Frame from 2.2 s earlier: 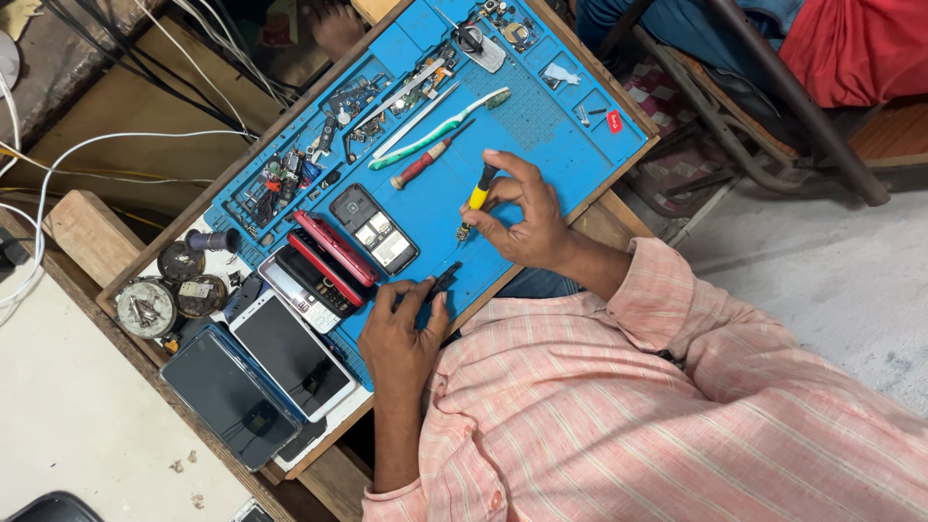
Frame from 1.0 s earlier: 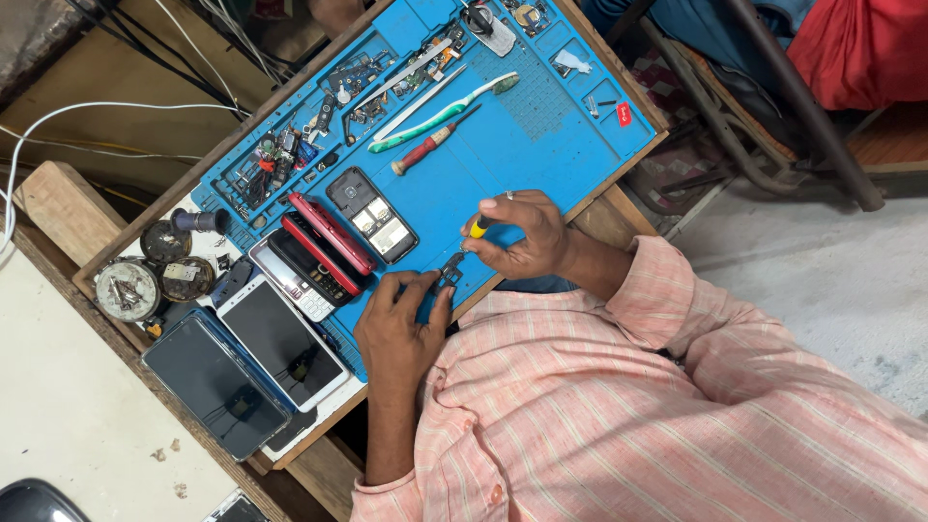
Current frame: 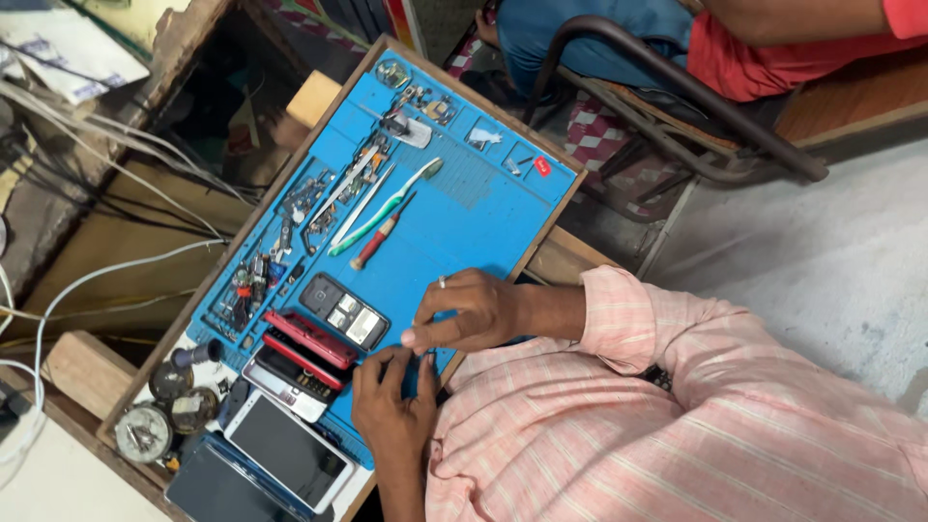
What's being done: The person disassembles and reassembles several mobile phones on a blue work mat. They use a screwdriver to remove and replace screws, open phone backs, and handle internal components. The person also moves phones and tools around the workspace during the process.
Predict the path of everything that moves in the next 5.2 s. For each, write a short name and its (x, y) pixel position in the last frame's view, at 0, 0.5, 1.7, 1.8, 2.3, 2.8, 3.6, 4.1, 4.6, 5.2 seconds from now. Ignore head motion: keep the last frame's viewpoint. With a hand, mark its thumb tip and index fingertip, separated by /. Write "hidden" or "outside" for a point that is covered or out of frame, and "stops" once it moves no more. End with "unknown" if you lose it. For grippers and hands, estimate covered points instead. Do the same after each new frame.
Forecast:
yellow and black screwdriver: (411, 331) (403, 350) (405, 339) (405, 339) (394, 344) (400, 331) (409, 311) stops
left hand: (427, 357)/(409, 347) (427, 350)/(416, 346) (421, 348)/(405, 338) (420, 349)/(406, 340) (414, 349)/(402, 339) (407, 355)/(399, 344) stops
right hand: (417, 351)/(403, 340) (417, 353)/(399, 355) (412, 358)/(396, 336) (410, 355)/(396, 331) (410, 351)/(393, 339) (409, 353)/(398, 339) (415, 318)/(417, 286) stops

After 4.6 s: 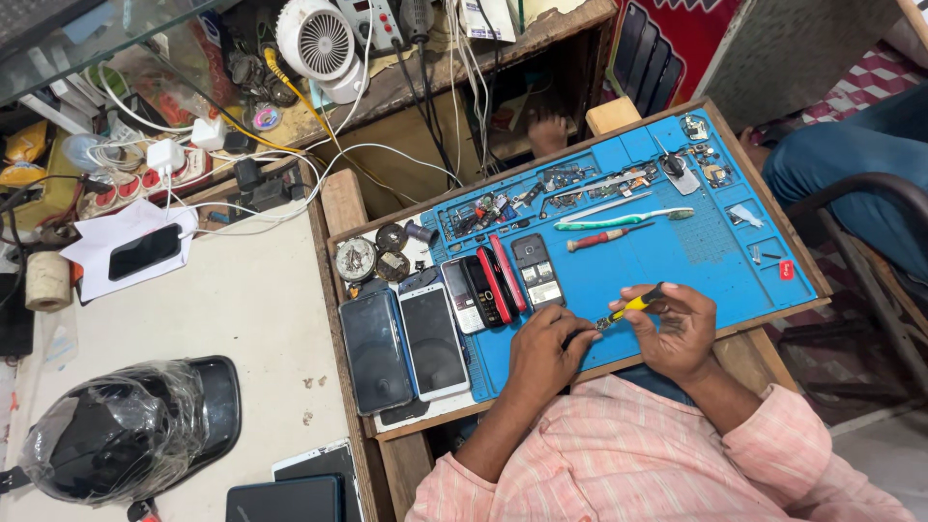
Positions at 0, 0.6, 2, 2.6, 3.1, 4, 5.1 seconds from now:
yellow and black screwdriver: (635, 304) (630, 306) (636, 300) (636, 301) (634, 300) (619, 320) (615, 324)
small black phone circuit board: (600, 325) (598, 325) (597, 323) (597, 323) (598, 322) (586, 343) (585, 344)
left hand: (599, 336)/(591, 329) (598, 336)/(589, 329) (601, 337)/(589, 321) (596, 333)/(589, 327) (598, 331)/(590, 321) (591, 362)/(573, 335) (589, 363)/(569, 338)
right hand: (630, 315)/(664, 289) (625, 315)/(659, 290) (619, 316)/(671, 277) (617, 317)/(669, 279) (614, 314)/(670, 274) (602, 341)/(640, 303) (598, 341)/(635, 306)

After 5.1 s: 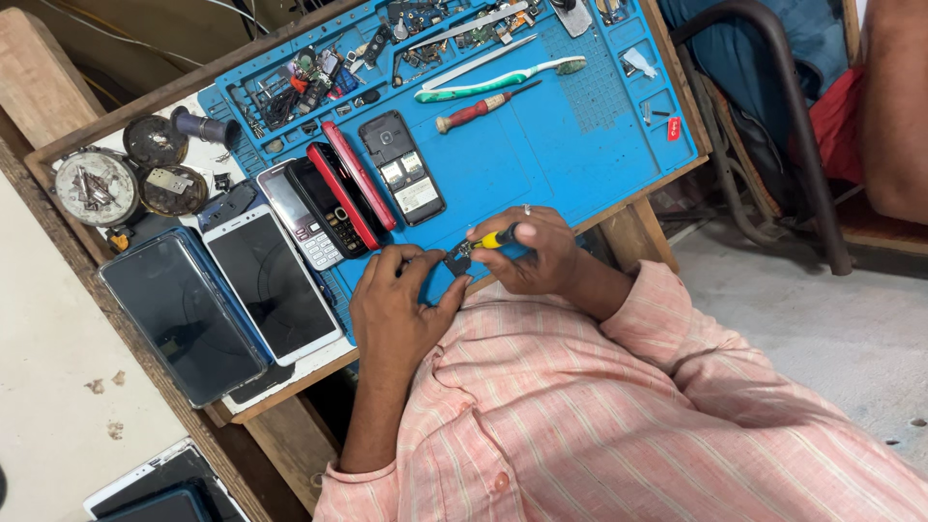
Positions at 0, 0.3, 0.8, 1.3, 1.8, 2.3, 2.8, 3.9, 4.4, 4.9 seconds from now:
yellow and black screwdriver: (492, 239) (491, 239) (490, 237) (488, 236) (477, 240) (458, 247) (456, 249) hidden (459, 232) (459, 236)
left hand: (465, 282)/(439, 256) (464, 282)/(440, 256) (463, 282)/(439, 257) (465, 281)/(441, 256) (463, 280)/(446, 249) (463, 281)/(443, 249) (461, 281)/(443, 249) (456, 257)/(443, 245) stops
right hand: (472, 256)/(515, 220) (474, 255)/(514, 219) (473, 254)/(510, 216) (473, 253)/(509, 212) (467, 263)/(486, 221) (451, 270)/(464, 230) (453, 271)/(466, 231) (454, 264)/(452, 239) (450, 258)/(456, 230) (451, 262)/(456, 239)

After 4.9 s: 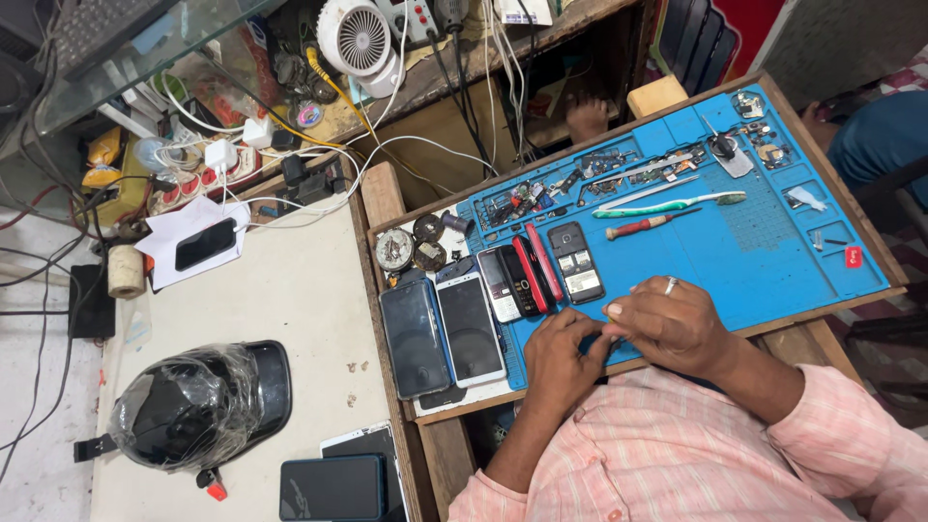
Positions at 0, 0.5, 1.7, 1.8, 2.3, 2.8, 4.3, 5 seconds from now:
yellow and black screwdriver: (615, 308) (615, 311) hidden hidden hidden hidden (699, 154) (687, 172)
right hand: (606, 331)/(612, 306) (607, 328)/(614, 303) (622, 330)/(630, 311) (625, 333)/(630, 312) (624, 341)/(631, 317) (620, 332)/(628, 308) (676, 166)/(693, 145) (682, 181)/(676, 162)

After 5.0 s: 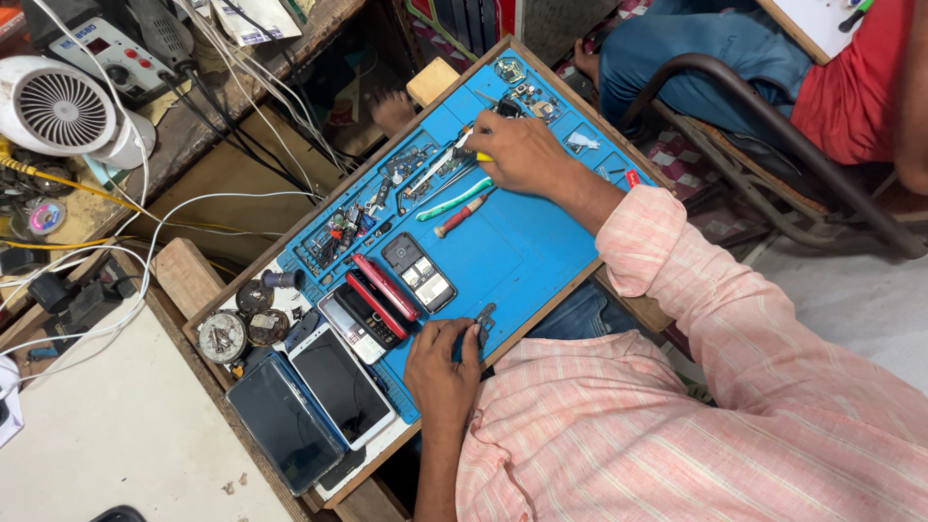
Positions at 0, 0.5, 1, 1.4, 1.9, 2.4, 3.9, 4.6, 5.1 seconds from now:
yellow and black screwdriver: (481, 155) (479, 159) (467, 156) (455, 150) (471, 135) (492, 146) (523, 281) (499, 311) (502, 313)
small black phone circuit board: (484, 319) (483, 321) (483, 321) (480, 321) (484, 319) (492, 320) (493, 326) (467, 345) (468, 344)
right hand: (481, 164)/(469, 149) (482, 167)/(466, 151) (471, 162)/(456, 149) (459, 154)/(451, 144) (463, 155)/(459, 141) (483, 169)/(484, 141) (513, 304)/(509, 278) (492, 338)/(486, 311) (495, 340)/(488, 315)

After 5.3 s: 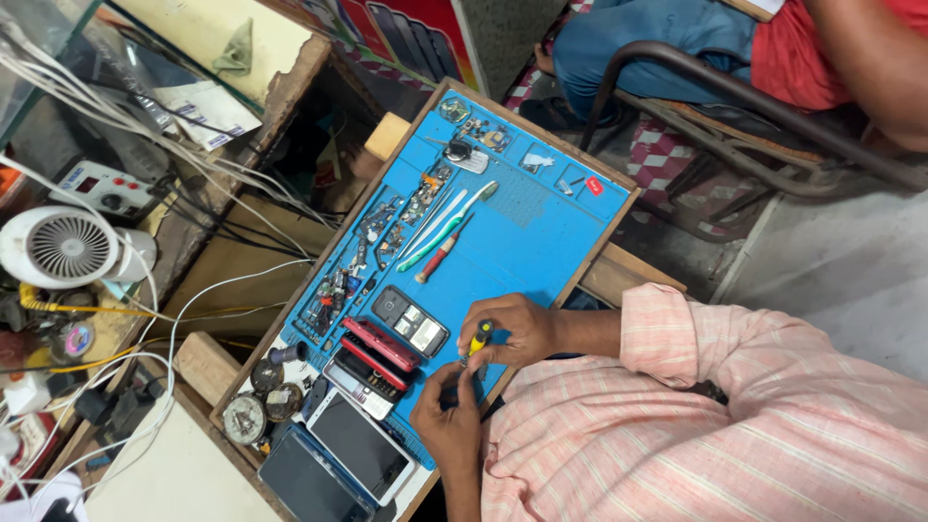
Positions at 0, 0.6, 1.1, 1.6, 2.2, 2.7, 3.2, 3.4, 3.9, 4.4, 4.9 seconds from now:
yellow and black screwdriver: (477, 341) (471, 344) (469, 342) (465, 344) (461, 334) (454, 349) (461, 333) (461, 332) (451, 340) (451, 338) (450, 332)
left hand: (465, 371)/(456, 364) (457, 373)/(450, 366) (454, 372)/(446, 363) (453, 373)/(445, 367) (455, 369)/(446, 361) (454, 368)/(442, 359) (458, 369)/(443, 359) (456, 368)/(445, 361) (447, 371)/(434, 362) stops
right hand: (474, 370)/(465, 347) (468, 365)/(458, 347) (464, 364)/(456, 345) (458, 367)/(449, 348) (462, 360)/(452, 303) (459, 367)/(449, 332) (464, 353)/(458, 305) (463, 353)/(456, 306) (460, 359)/(447, 315) (459, 362)/(443, 314) (459, 358)/(440, 297)

